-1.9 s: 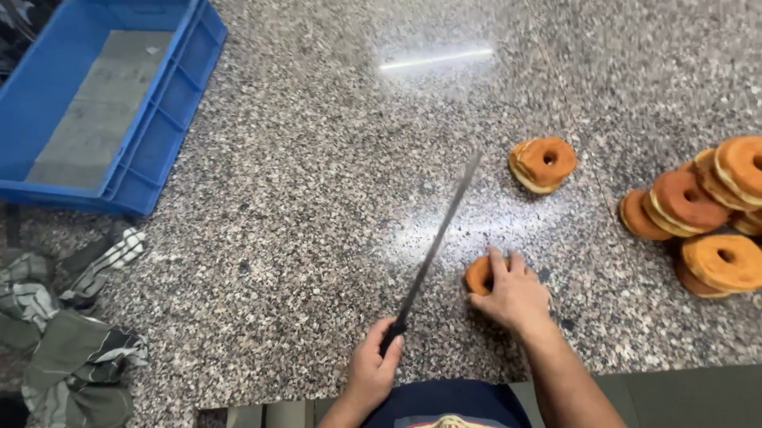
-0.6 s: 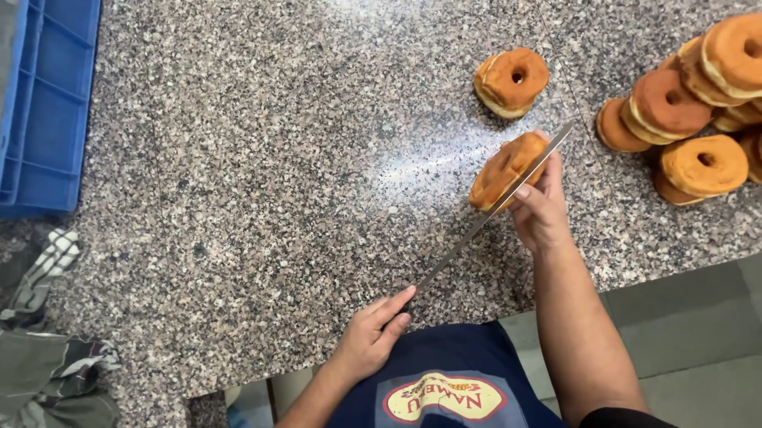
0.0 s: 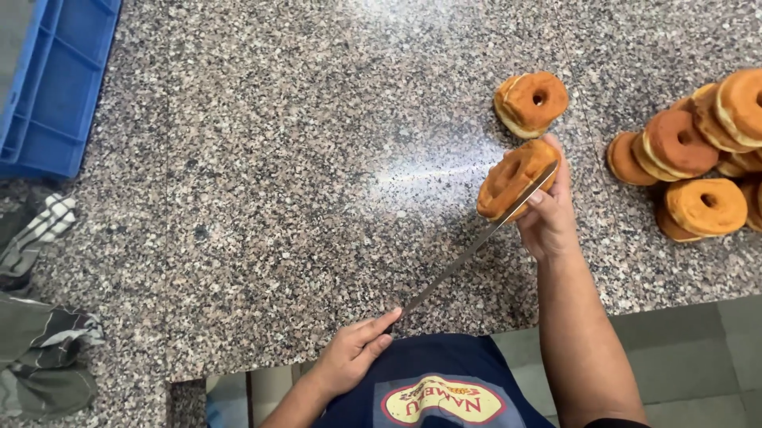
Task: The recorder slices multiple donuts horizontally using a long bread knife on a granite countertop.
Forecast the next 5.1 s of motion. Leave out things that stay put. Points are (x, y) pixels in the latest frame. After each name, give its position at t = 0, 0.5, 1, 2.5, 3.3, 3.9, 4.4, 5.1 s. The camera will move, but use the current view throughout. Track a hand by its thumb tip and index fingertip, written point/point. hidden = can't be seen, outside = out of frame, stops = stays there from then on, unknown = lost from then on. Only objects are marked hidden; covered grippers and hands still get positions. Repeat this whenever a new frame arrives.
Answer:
long bread knife with black handle: (462, 256) (483, 222) (517, 176) (550, 175) (543, 178) (477, 243) (529, 183) (474, 242)
golden-brown donut with creased top: (518, 181) (502, 185) (485, 196) (503, 209) (505, 205) (509, 213) (500, 215) (514, 219)
left hand: (387, 340)/(396, 311) (405, 313)/(413, 284) (431, 279)/(437, 250) (451, 273)/(459, 244) (444, 274)/(453, 242) (405, 317)/(414, 290) (444, 275)/(451, 245) (410, 306)/(416, 279)
right hand: (531, 193)/(548, 134) (512, 196)/(521, 148) (496, 205)/(498, 166) (525, 205)/(508, 175) (536, 192)/(504, 175) (544, 197)/(508, 182) (529, 196)/(487, 188) (542, 198)/(499, 191)

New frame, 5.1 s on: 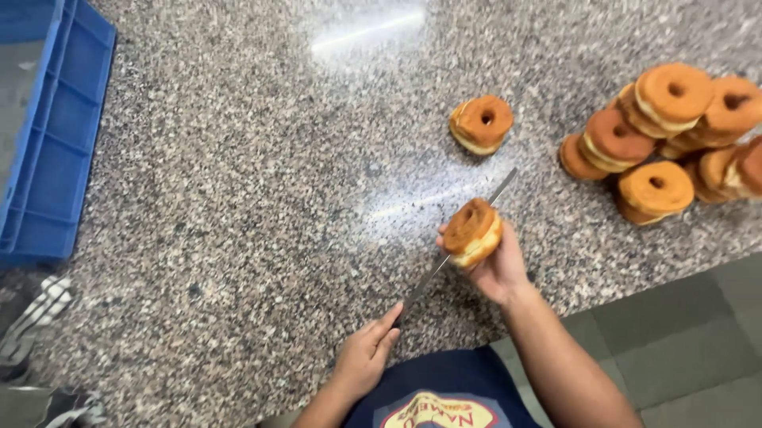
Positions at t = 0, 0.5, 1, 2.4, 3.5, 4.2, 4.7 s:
long bread knife with black handle: (445, 259) (478, 202) (451, 252) (326, 320) (518, 344) (438, 289) (535, 284)
golden-brown donut with creased top: (473, 232) (461, 237) (480, 228) (497, 106) (504, 116) stops
left hand: (395, 330)/(397, 303) (416, 292)/(419, 265) (399, 323)/(406, 294) (348, 399)/(328, 371) (440, 382)/(449, 361) (447, 353)/(433, 328) (517, 351)/(506, 312)
right hand: (497, 210)/(459, 209) (484, 218)/(447, 214) (511, 211)/(476, 197) (477, 113)/(502, 64) (633, 385)/(653, 365) outside outside

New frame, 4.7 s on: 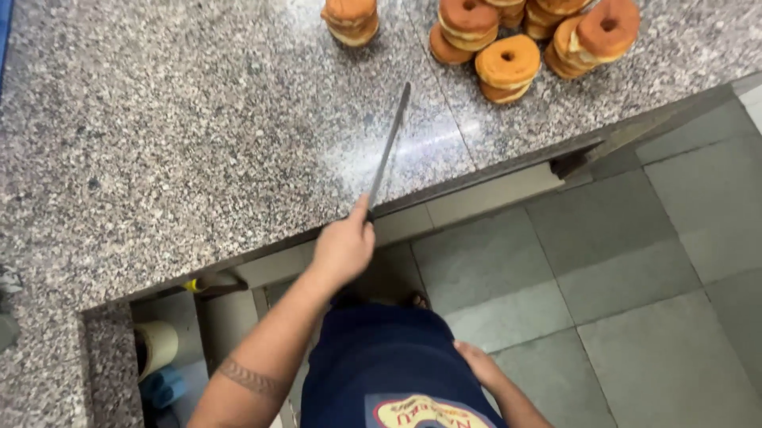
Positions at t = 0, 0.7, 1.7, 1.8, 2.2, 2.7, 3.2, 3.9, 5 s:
long bread knife with black handle: (383, 164) (434, 247) (294, 185) (269, 174) (199, 150) (208, 166) (203, 168) (204, 158) (286, 145)
small golden-orange donut: outside outside outside outside outside outside (495, 8) (313, 159) (298, 101)
left hand: (369, 226)/(363, 195) (406, 322)/(403, 273) (273, 262)/(271, 242) (249, 252)/(243, 239) (200, 223)/(190, 216) (227, 223)/(217, 227) (219, 222)/(209, 224) (210, 215)/(212, 207) (237, 232)/(242, 207)
right hand: (456, 342)/(446, 345) (465, 352)/(457, 352) (456, 346)/(457, 345) (446, 339)/(448, 345) (359, 260)/(363, 258) (438, 105)/(443, 82) (489, 26)/outside (312, 173)/(300, 135) (296, 96)/(316, 73)

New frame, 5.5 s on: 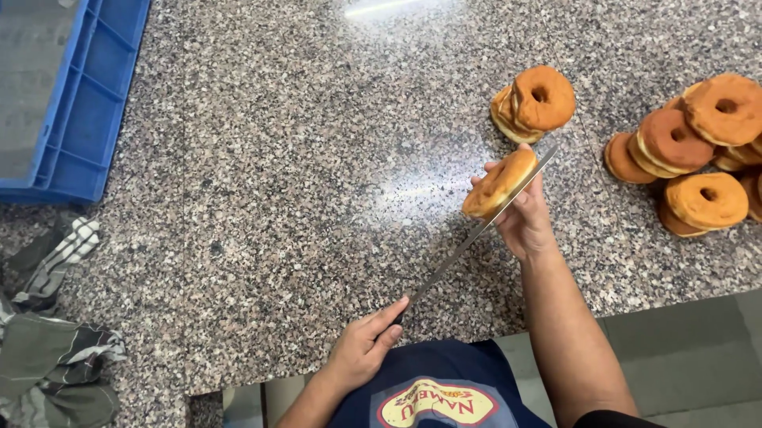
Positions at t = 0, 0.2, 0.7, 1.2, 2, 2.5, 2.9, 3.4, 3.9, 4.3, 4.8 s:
long bread knife with black handle: (467, 244) (460, 252) (467, 244) (480, 221) (496, 201) (497, 199) (526, 174) (460, 249) (530, 188) (452, 253) (490, 242)
small golden-orange donut: (500, 184) (506, 185) (501, 187) (493, 193) (487, 205) (480, 205) (489, 205) (495, 202) (496, 211) (481, 220) (501, 238)
left hand: (398, 331)/(405, 301) (389, 337)/(396, 309) (396, 328)/(402, 300) (416, 308)/(419, 280) (429, 291)/(433, 264) (417, 292)/(421, 266) (449, 264)/(454, 238) (394, 332)/(398, 306) (449, 266)/(455, 240) (393, 328)/(397, 299) (426, 300)/(433, 275)
right hand: (517, 194)/(521, 144) (522, 194)/(531, 143) (516, 192)/(521, 150) (508, 194)/(503, 164) (499, 205)/(503, 178) (498, 202)/(489, 180) (491, 218)/(516, 168) (501, 209)/(516, 162) (509, 208)/(494, 180) (499, 212)/(473, 193) (529, 225)/(494, 210)

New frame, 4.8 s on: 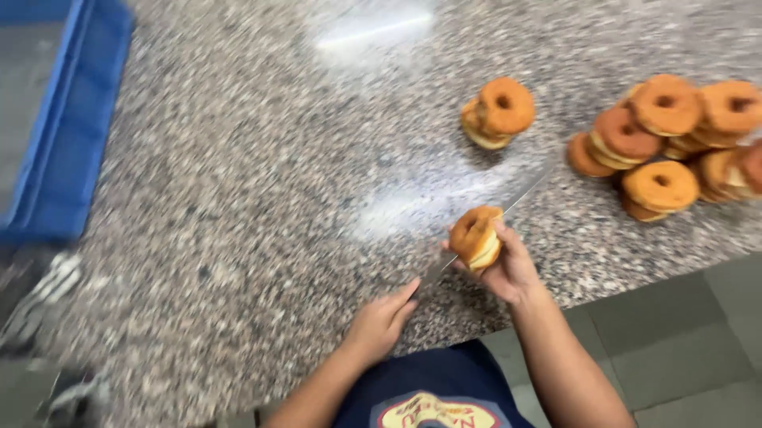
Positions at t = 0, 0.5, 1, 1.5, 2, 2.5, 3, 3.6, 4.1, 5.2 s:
long bread knife with black handle: (467, 244) (461, 223) (496, 213) (497, 249) (510, 229) (472, 252) (394, 261) (310, 242) (317, 244) (303, 204)
small golden-orange donut: (476, 238) (452, 240) (489, 232) (573, 225) (527, 234) (520, 232) (566, 182) (453, 123) (449, 96) (449, 96)
left hand: (412, 307)/(416, 282) (398, 296)/(402, 267) (445, 273)/(447, 249) (431, 306)/(438, 279) (452, 289)/(455, 263) (408, 327)/(414, 298) (372, 339)/(371, 311) (323, 323)/(318, 305) (326, 327)/(324, 310) (302, 277)/(303, 265)
right hand: (500, 223)/(467, 213) (470, 222)/(443, 217) (502, 222)/(479, 207) (599, 216)/(561, 202) (551, 225)/(515, 209) (545, 229)/(519, 200) (588, 183)/(570, 157) (445, 171)/(445, 145) (474, 149)/(483, 130) (476, 239)/(485, 211)

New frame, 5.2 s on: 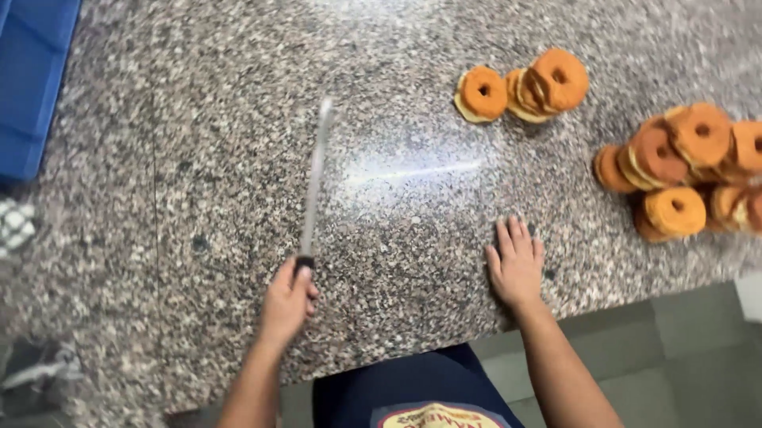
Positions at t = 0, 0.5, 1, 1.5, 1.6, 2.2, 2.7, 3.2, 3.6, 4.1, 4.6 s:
long bread knife with black handle: (314, 193) (375, 228) (600, 391) (563, 367) (555, 363) (512, 335) (417, 288) (400, 238) (435, 226) (516, 236) (506, 237)
reddish-brown donut with torn side: (754, 212) (754, 212) (754, 212) (754, 212) (754, 212) (754, 212) (754, 212) (748, 198) (561, 223) (535, 212) (532, 204)
left hand: (307, 273)/(306, 259) (340, 291)/(334, 263) outside/(548, 407) (508, 318)/(496, 309) (548, 372)/(548, 358) (464, 333)/(481, 322) (416, 309)/(413, 297) (372, 297)/(364, 290) (407, 304)/(400, 291) (440, 335)/(445, 299) (435, 332)/(438, 300)
right hand: (490, 249)/(502, 222) (500, 320)/(496, 298) (636, 398)/(621, 386) (641, 411)/(630, 398) (626, 408)/(616, 395) (544, 368)/(535, 352) (670, 251)/(678, 242) (737, 191)/outside (587, 219)/(552, 201) (550, 222)/(539, 184) (544, 222)/(545, 168)

